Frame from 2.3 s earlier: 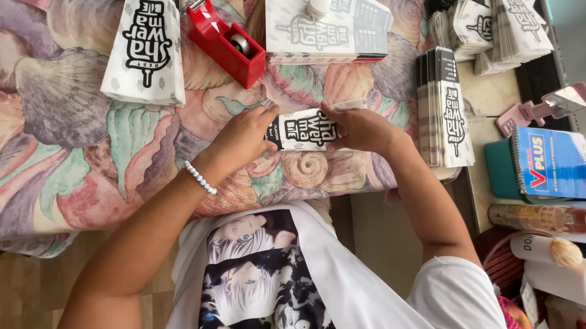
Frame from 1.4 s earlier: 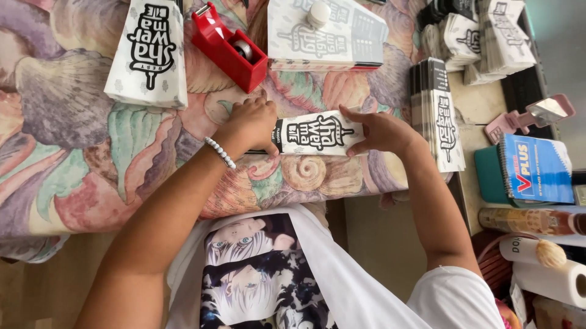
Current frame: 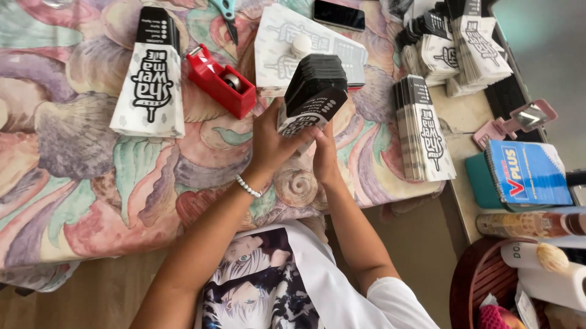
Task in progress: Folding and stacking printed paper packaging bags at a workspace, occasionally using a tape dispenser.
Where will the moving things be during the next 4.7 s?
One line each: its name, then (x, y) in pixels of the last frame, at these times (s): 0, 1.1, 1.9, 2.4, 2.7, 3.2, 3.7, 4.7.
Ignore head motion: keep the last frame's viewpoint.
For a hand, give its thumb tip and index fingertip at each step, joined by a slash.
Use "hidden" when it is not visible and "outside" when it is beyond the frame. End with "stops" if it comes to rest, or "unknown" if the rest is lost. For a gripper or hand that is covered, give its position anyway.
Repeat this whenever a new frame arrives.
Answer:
stack of folded printed paper bags: (311, 99) (307, 99) (298, 162) (294, 162) (294, 161) (373, 71) (493, 3) (488, 1)
left hand: (326, 128)/(301, 111) (309, 108)/(300, 103) (270, 143)/(275, 111) (252, 147)/(253, 138) (243, 152)/(244, 140) (329, 60)/(325, 53) outside outside
right hand: (314, 125)/(319, 96) (318, 122)/(314, 99) (321, 157)/(306, 143) (363, 146)/(325, 125) (374, 146)/(334, 136) (425, 69)/(427, 67) (536, 5)/(552, 13) (519, 1)/(526, 7)

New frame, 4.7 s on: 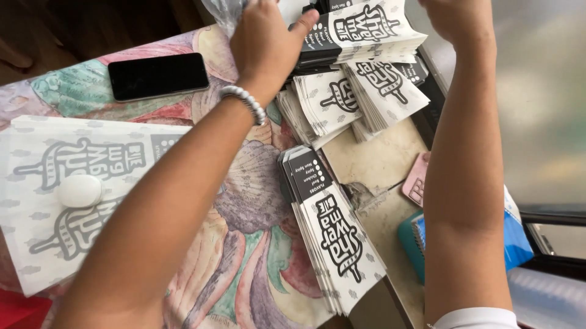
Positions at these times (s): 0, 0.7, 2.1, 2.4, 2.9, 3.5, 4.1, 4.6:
stack of folded printed paper bags: (357, 32) (364, 15) stops
left hand: (318, 17)/(283, 23) outside outside outside outside outside outside outside
right hand: outside/(423, 6) outside outside outside outside outside outside outside

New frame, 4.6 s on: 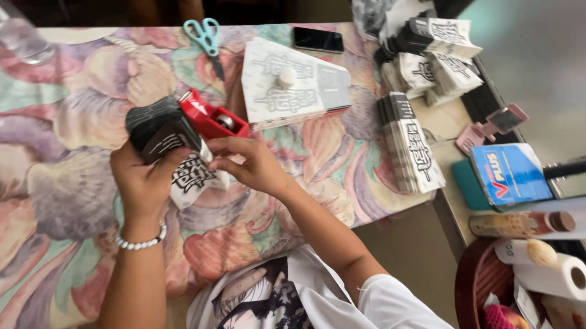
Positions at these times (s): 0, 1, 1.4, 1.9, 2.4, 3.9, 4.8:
stack of folded printed paper bags: (176, 151) (325, 128) (481, 29) (464, 47) (461, 44) (437, 55) (437, 55)
left hand: (184, 146)/(169, 136) (294, 119)/(295, 101) (304, 167)/(299, 143) (299, 159)/(299, 146) (298, 160)/(299, 148) (294, 161)/(297, 151) (292, 168)/(296, 157)
right hand: (207, 170)/(202, 146) (339, 145)/(338, 132) (483, 48)/(484, 51) (468, 63)/(466, 64) (467, 65)/(465, 63) (451, 12)/(459, 7) (427, 36)/(437, 32)

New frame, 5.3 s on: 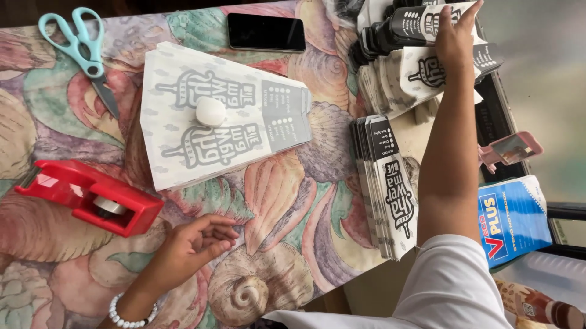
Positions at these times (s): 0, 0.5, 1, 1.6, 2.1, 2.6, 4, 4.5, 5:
red tape dispenser: (93, 199) (93, 199) (93, 199) (93, 199) (110, 202) outside outside stops
unfolded printed paper bag sheet: (224, 114) (224, 114) (224, 114) (224, 114) (224, 114) (224, 114) (225, 114) (221, 105) (224, 102)
left hand: (228, 246)/(236, 223) (228, 248)/(238, 227) (229, 247)/(233, 224) (229, 254)/(233, 232) (82, 215)/(115, 164) outside (154, 172)/(139, 156) (170, 169)/(164, 157) (168, 149)/(157, 134)

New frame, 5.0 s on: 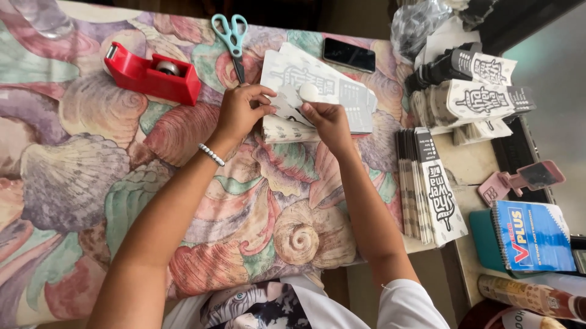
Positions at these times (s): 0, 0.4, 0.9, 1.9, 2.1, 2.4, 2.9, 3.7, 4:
small white bottle: (309, 92) (305, 92) (328, 101) (316, 89) stops
unfolded printed paper bag sheet: (319, 90) (315, 84) (323, 70) (254, 128) (257, 149) (255, 141) (255, 147) (250, 174) (259, 217)
left hand: (277, 110)/(275, 97) (277, 104)/(275, 93) (291, 59)/(282, 64) (205, 137)/(156, 93) (208, 147)/(209, 137) (210, 147)/(211, 142) (209, 146)/(214, 149) (211, 186)/(220, 177) (203, 164)/(190, 140)
right hand: (299, 104)/(297, 108) (309, 92)/(307, 84) (323, 105)/(335, 100) (316, 136)/(321, 132) (310, 147)/(321, 126) (302, 150)/(312, 126) (303, 144)/(325, 111) (274, 140)/(274, 141) (259, 169)/(255, 169)

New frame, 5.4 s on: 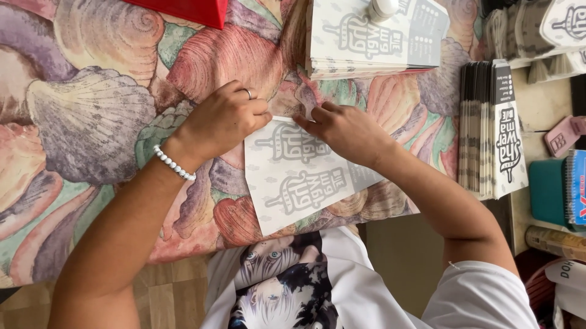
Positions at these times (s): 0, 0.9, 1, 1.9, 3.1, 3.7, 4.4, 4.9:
left hand: (259, 111)/(256, 121) (269, 132)/(283, 123) (275, 139)/(287, 122) (275, 144)/(300, 124) (277, 141)/(298, 125) (272, 144)/(291, 127) (317, 145)/(317, 115) (319, 146)/(317, 130)
right hand: (314, 125)/(301, 120) (317, 126)/(293, 120) (319, 127)/(298, 122) (360, 135)/(338, 126) (322, 142)/(317, 133) (307, 138)/(302, 134) (378, 138)/(373, 138) (403, 144)/(409, 116)

